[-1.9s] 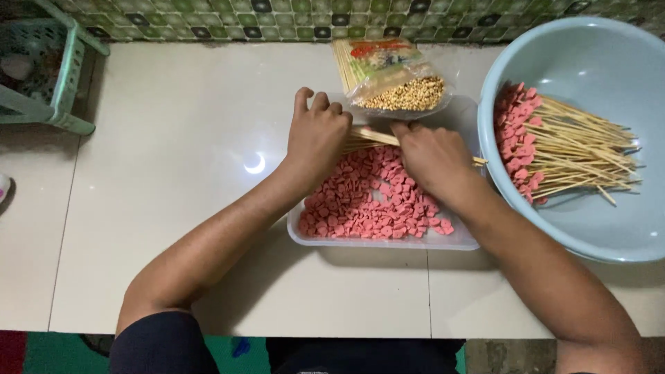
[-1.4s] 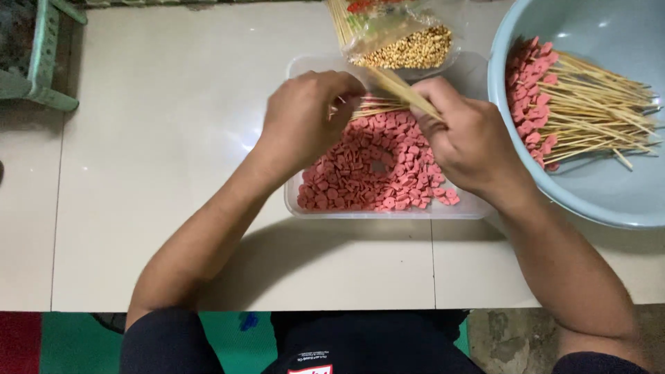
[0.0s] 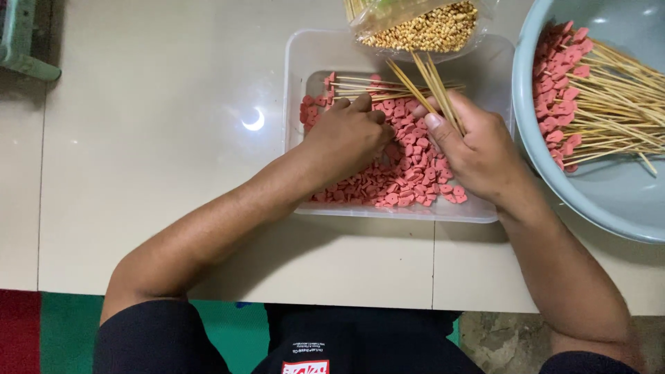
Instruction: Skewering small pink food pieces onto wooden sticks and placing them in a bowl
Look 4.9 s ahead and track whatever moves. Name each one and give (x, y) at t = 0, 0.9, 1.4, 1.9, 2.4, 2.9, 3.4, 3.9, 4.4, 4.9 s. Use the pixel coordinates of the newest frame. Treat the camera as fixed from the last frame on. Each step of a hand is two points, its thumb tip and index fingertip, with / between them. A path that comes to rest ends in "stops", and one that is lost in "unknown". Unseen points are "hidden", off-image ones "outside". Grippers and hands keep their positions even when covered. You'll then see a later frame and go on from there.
bunch of wooden skewers: (439, 98) (437, 98) (457, 105) (459, 108) (461, 109) (457, 107) (459, 105) (456, 104) (455, 99) (481, 192)
small pink food slice: hidden hidden (390, 70) (382, 62) (384, 63) (384, 62) (390, 69) (396, 76) (383, 85) hidden
single wooden skewer: hidden hidden (427, 91) (421, 98) (424, 103) (420, 103) (423, 103) (425, 107) (420, 117) (425, 119)
left hand: (377, 148)/(382, 135) (382, 154)/(389, 138) (387, 81)/(399, 52) (380, 72)/(391, 47) (383, 74)/(390, 51) (382, 73)/(388, 56) (391, 80)/(383, 71) (395, 87)/(387, 80) (363, 77)/(396, 91) (377, 90)/(377, 85)
right hand: (429, 111)/(413, 108) (431, 118)/(414, 115) (439, 117)/(443, 108) (434, 122)/(447, 119) (433, 125)/(445, 121) (433, 124)/(445, 121) (437, 119)/(445, 117) (437, 120)/(443, 118) (441, 117)/(436, 121) (472, 156)/(461, 153)

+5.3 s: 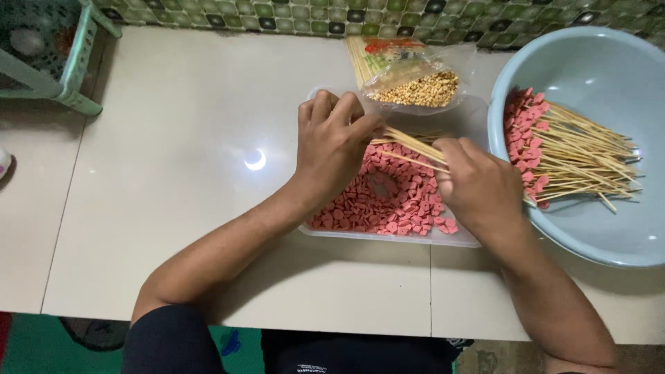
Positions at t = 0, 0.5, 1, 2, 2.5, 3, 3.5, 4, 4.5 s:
bunch of wooden skewers: (428, 154) (417, 143) (412, 141) (416, 143) (403, 154) (406, 145) (423, 132) stops
small pink food slice: hidden hidden hidden hidden hidden hidden (394, 137) (378, 113) (375, 112)
left hand: (378, 126)/(374, 130) (358, 127)/(355, 129) (351, 139)/(354, 124) (369, 195)/(389, 179) (367, 195)/(382, 181) (378, 194)/(379, 186) (397, 141)/(390, 136) (374, 116)/(370, 114) (372, 114)/(370, 113)
right hand: (440, 164)/(442, 152) (424, 154)/(421, 146) (411, 150)/(412, 133) (429, 153)/(413, 146) (411, 162)/(397, 154) (416, 158)/(406, 162) (428, 147)/(426, 145) stops

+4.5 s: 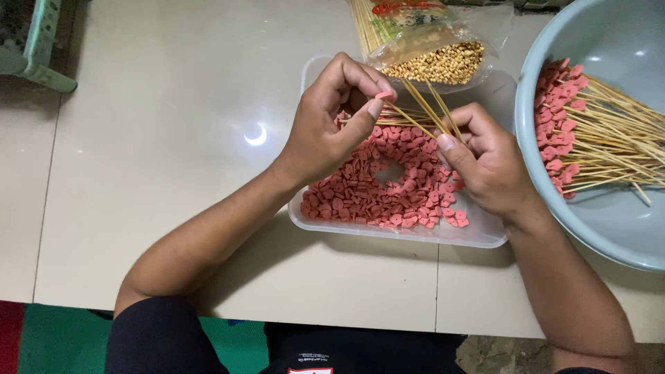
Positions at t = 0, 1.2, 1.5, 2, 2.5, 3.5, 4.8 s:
bunch of wooden skewers: (441, 118) (444, 116) (442, 117) (550, 154) (453, 145) (442, 146) (429, 111)
left hand: (380, 99)/(376, 97) (390, 110)/(388, 103) (382, 98)/(384, 103) (372, 92)/(369, 100) (364, 90)/(362, 97) (395, 111)/(389, 111) (365, 107)/(367, 99)
right hand: (441, 139)/(442, 137) (444, 138)/(442, 133) (442, 139)/(441, 134) (518, 131)/(505, 126) (461, 143)/(450, 124) (459, 141)/(443, 131) (427, 126)/(429, 112)

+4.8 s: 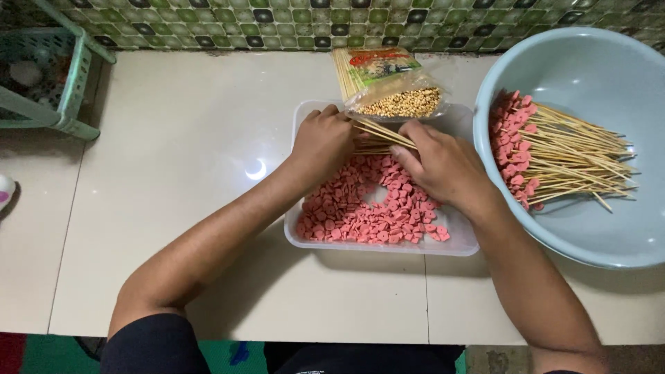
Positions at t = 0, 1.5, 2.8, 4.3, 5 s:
bunch of wooden skewers: (400, 139) (400, 150) (398, 154) (398, 166) (396, 168)
left hand: (349, 138)/(351, 132) (364, 192)/(377, 170) (367, 198)/(379, 177) (369, 200)/(376, 180) (371, 199)/(376, 184)
right hand: (399, 151)/(400, 140) (404, 162)/(404, 174) (407, 167)/(399, 168) (402, 181)/(402, 178) (398, 179)/(404, 180)

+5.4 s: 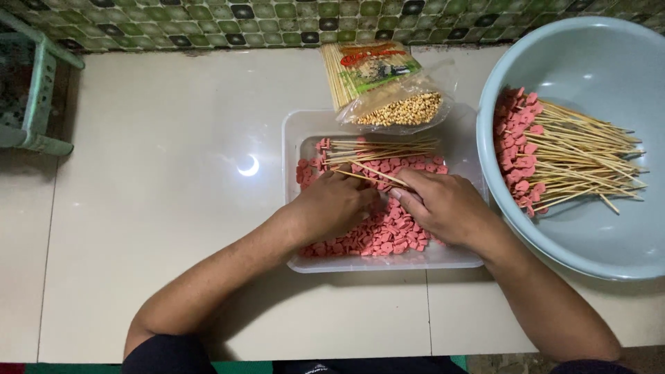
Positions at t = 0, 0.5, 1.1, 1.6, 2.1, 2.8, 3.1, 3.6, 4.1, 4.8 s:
bunch of wooden skewers: (395, 181) (396, 181) (406, 161) (424, 156) (420, 157) (422, 157) (420, 159) (418, 161) (416, 162) (422, 169)
small pink food slice: hidden hidden (384, 215) (386, 172) (351, 136) (362, 139) (359, 141) (359, 150) (356, 151) hidden
single wooden skewer: hidden hidden (390, 158) (406, 153) (400, 156) (403, 156) (402, 158) (397, 163) stops
left hand: (369, 215)/(375, 196) (362, 223)/(370, 207) (386, 212)/(385, 206) (387, 176)/(390, 165) (353, 140)/(348, 133) (349, 145)/(357, 136) (339, 141)/(351, 132) (357, 148)/(363, 140) (366, 167)/(370, 168) (370, 156)/(359, 162)
right hand: (396, 190)/(405, 195) (398, 196)/(402, 194) (414, 173)/(403, 169) (425, 164)/(420, 154) (423, 168)/(421, 164) (428, 168)/(424, 163) (426, 169)/(422, 165) (422, 170)/(421, 167) (422, 172)/(419, 170) (439, 174)/(428, 168)

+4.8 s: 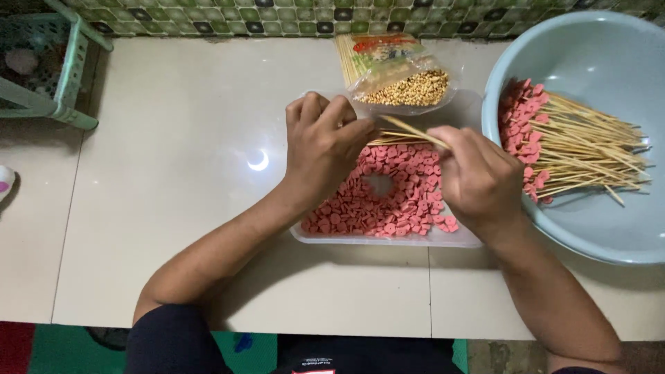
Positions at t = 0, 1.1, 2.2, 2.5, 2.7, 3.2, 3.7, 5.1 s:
bunch of wooden skewers: (426, 137) (397, 130) (418, 127) (425, 122) (423, 123) (427, 119) (423, 133) (422, 136)
small pink food slice: hidden hidden hidden hidden hidden (398, 154) (358, 115) (369, 111)
left hand: (377, 125)/(366, 130) (350, 136)/(350, 122) (387, 187)/(403, 169) (386, 188)/(404, 171) (388, 190)/(405, 176) (394, 159)/(393, 151) (362, 119)/(352, 119) (373, 120)/(366, 118)
right hand: (442, 141)/(431, 137) (410, 142)/(399, 126) (424, 136)/(409, 132) (429, 134)/(413, 129) (428, 135)/(412, 129) (431, 136)/(417, 129) (435, 145)/(423, 141) (429, 143)/(418, 138)

